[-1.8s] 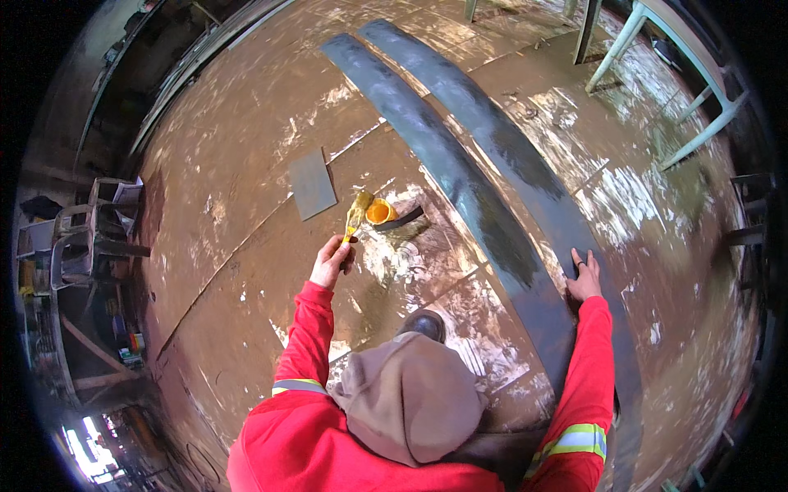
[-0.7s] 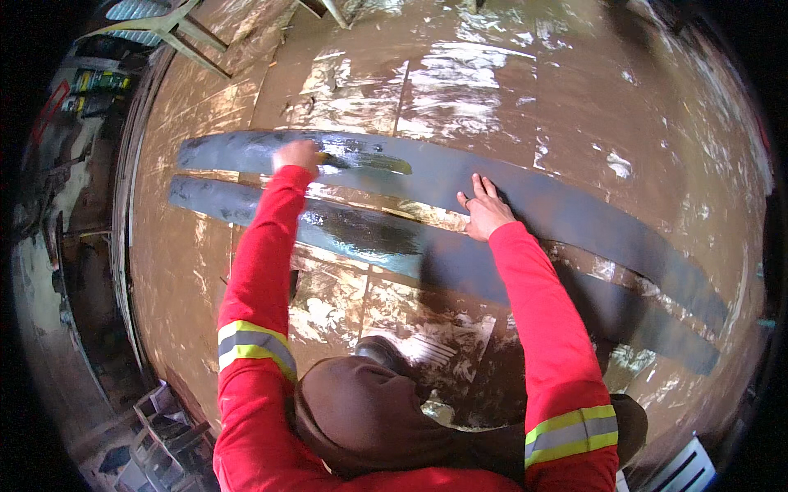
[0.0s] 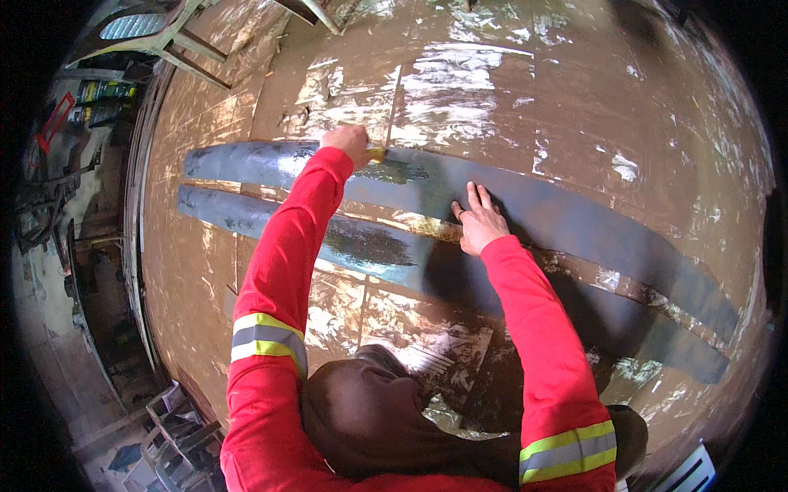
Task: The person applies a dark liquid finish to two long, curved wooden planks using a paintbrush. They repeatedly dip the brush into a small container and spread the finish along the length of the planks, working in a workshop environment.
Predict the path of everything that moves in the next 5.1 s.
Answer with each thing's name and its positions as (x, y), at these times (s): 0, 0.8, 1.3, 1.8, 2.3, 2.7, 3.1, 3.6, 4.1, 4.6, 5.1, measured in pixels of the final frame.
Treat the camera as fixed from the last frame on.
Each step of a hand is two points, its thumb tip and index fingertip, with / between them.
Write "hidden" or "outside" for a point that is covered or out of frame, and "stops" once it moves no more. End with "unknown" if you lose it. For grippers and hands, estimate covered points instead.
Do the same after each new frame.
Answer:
yellow paintbrush: (372, 154) (394, 157) (409, 183) (306, 183) (302, 186) (345, 183) (283, 182) (398, 186) (362, 164) (340, 189) (384, 191)
left hand: (368, 153)/(357, 147) (388, 158)/(375, 153) (394, 178)/(389, 173) (318, 183)/(295, 175) (297, 186)/(287, 183) (336, 189)/(326, 188) (278, 186)/(269, 182) (387, 190)/(377, 186) (354, 170)/(348, 165) (332, 188)/(323, 183) (377, 192)/(368, 190)

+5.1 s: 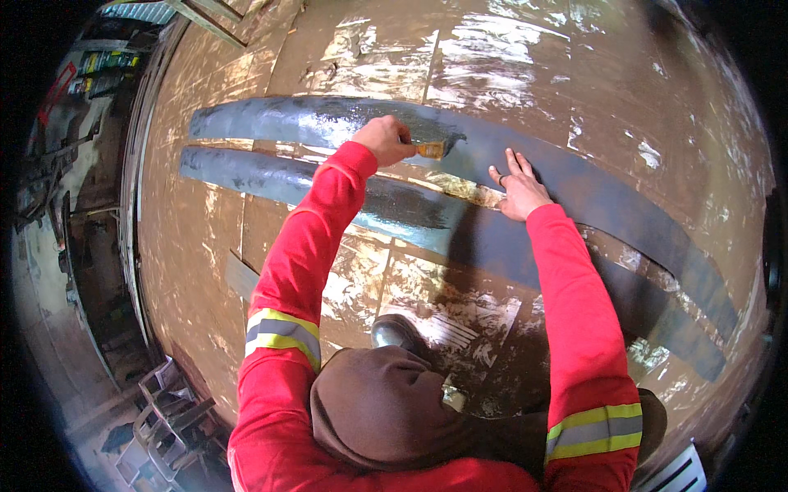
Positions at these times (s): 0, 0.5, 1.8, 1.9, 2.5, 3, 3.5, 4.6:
yellow paintbrush: (420, 149) (412, 143) (376, 100) (404, 104) (450, 119) (275, 184) (272, 282) (313, 282)
left hand: (413, 149)/(402, 147) (402, 151)/(396, 148) (379, 99)/(361, 87) (407, 105)/(390, 97) (448, 124)/(433, 110) (258, 200)/(252, 194) (259, 287)/(257, 285) (306, 286)/(300, 280)
right hand: (508, 203)/(492, 170) (508, 202)/(491, 171) (505, 201)/(491, 170) (505, 201)/(490, 171) (505, 199)/(495, 180) (515, 197)/(503, 170) (542, 210)/(532, 190) (539, 259)/(531, 242)

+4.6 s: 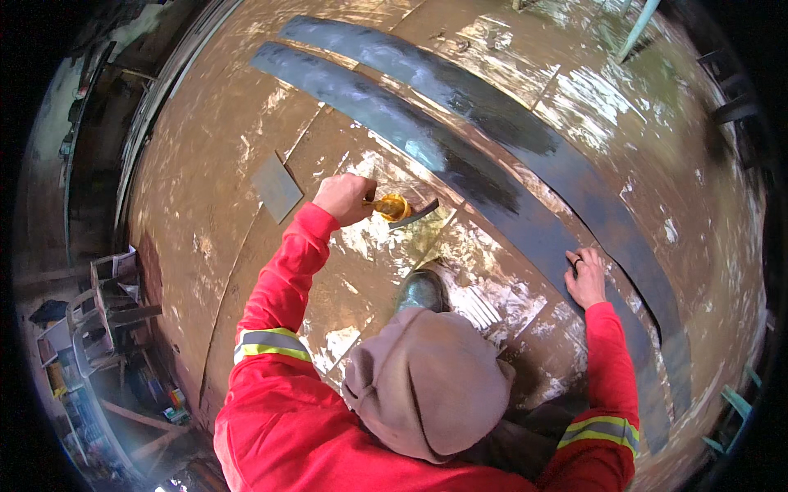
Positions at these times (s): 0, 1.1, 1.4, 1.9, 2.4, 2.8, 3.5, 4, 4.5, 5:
yellow paintbrush: (380, 205) (367, 230) (369, 223) (361, 225) (368, 229) (363, 232) (594, 187) (578, 168) (547, 128) (537, 123)
left hand: (373, 205)/(365, 199) (356, 246)/(356, 243) (360, 249)/(365, 243) (357, 249)/(360, 243) (359, 251)/(360, 243) (352, 252)/(360, 250) (586, 184)/(581, 176) (575, 159)/(572, 153) (545, 117)/(542, 114) (541, 117)/(536, 108)
right hand: (573, 271)/(571, 254) (570, 276)/(566, 262) (569, 278)/(565, 263) (568, 277)/(565, 264) (568, 276)/(565, 263) (564, 274)/(562, 262) (609, 256)/(612, 233) (605, 262)/(606, 240) (600, 260)/(604, 238) (604, 251)/(602, 238)

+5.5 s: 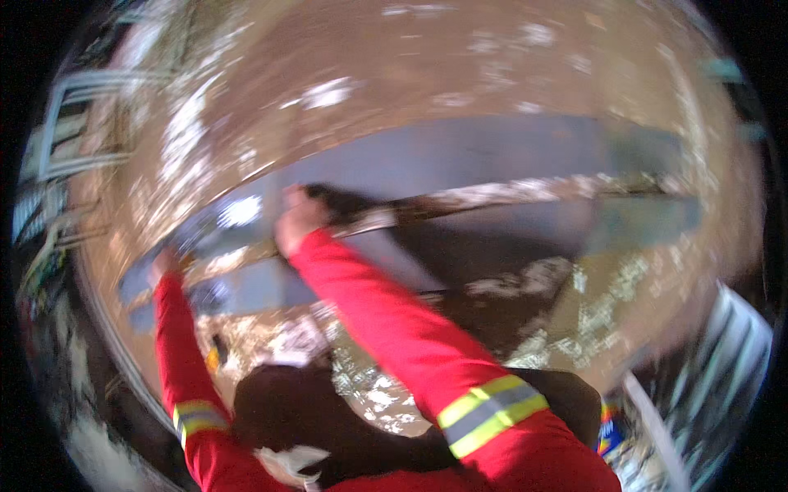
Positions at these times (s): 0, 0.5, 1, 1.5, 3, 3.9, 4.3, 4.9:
yellow paintbrush: (182, 261) (245, 223) (267, 211) (236, 224) (259, 183) (241, 216) (280, 198) (260, 223)
left hand: (188, 254)/(177, 240) (235, 227)/(231, 223) (260, 218)/(255, 214) (227, 229)/(229, 229) (252, 185)/(248, 184) (232, 214)/(228, 213) (270, 204)/(268, 202) (252, 226)/(250, 226)
right hand: (284, 211)/(293, 195) (334, 217)/(333, 200) (349, 210)/(348, 196) (344, 222)/(328, 197) (336, 214)/(330, 203) (338, 215)/(327, 199) (348, 219)/(341, 204) (339, 216)/(343, 204)

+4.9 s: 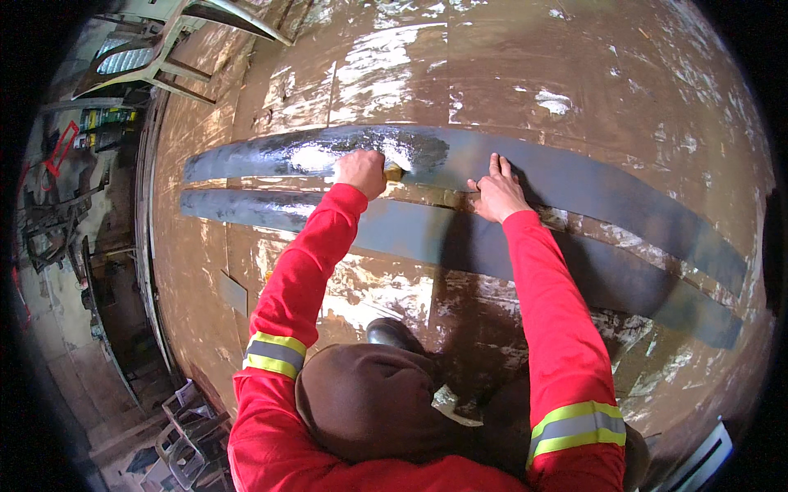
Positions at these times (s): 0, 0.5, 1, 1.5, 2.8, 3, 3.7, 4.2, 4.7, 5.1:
yellow paintbrush: (389, 173) (353, 167) (358, 159) (353, 137) (419, 161) (344, 190) (276, 278) (274, 283) (260, 291) (280, 298)
left hand: (379, 173)/(376, 171) (341, 166)/(340, 164) (345, 160)/(345, 157) (344, 137)/(337, 134) (411, 161)/(400, 157) (329, 200)/(322, 196) (267, 279)/(266, 280) (267, 289)/(262, 287) (250, 307)/(251, 309) (280, 314)/(284, 313)
right hand: (476, 197)/(479, 188) (483, 203)/(474, 186) (478, 202)/(478, 190) (485, 205)/(477, 186) (490, 202)/(485, 186) (499, 197)/(485, 179) (490, 241)/(477, 224) (488, 255)/(475, 236) stops

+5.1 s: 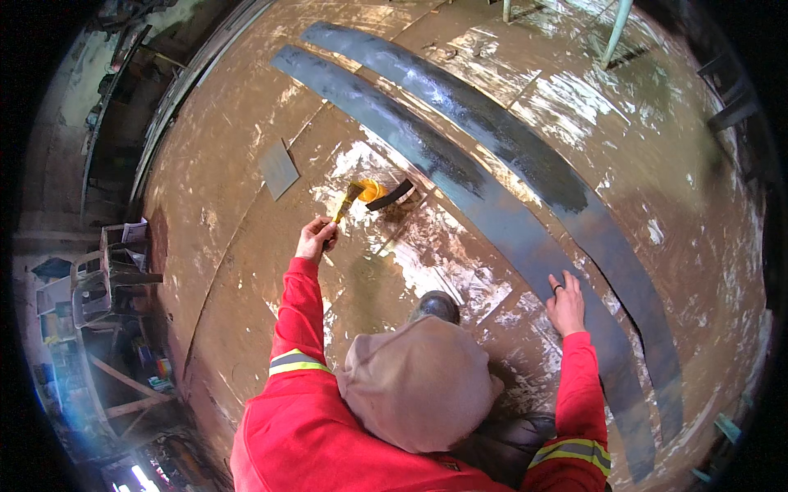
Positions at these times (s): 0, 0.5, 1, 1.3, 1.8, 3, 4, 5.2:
yellow paintbrush: (343, 208) (349, 205) (345, 201) (348, 208) (347, 210) (473, 176) (501, 198) (534, 263)
left hand: (332, 223)/(335, 224) (341, 223)/(347, 221) (343, 222)/(349, 217) (344, 224)/(350, 221) (338, 225)/(354, 226) (460, 176)/(463, 175) (495, 189)/(492, 186) (522, 257)/(523, 255)
right hand: (556, 299)/(555, 277) (555, 300)/(555, 277) (556, 300)/(555, 278) (555, 298)/(555, 277) (553, 297)/(553, 278) (547, 315)/(545, 293) (553, 322)/(554, 300) (555, 325)/(556, 303)

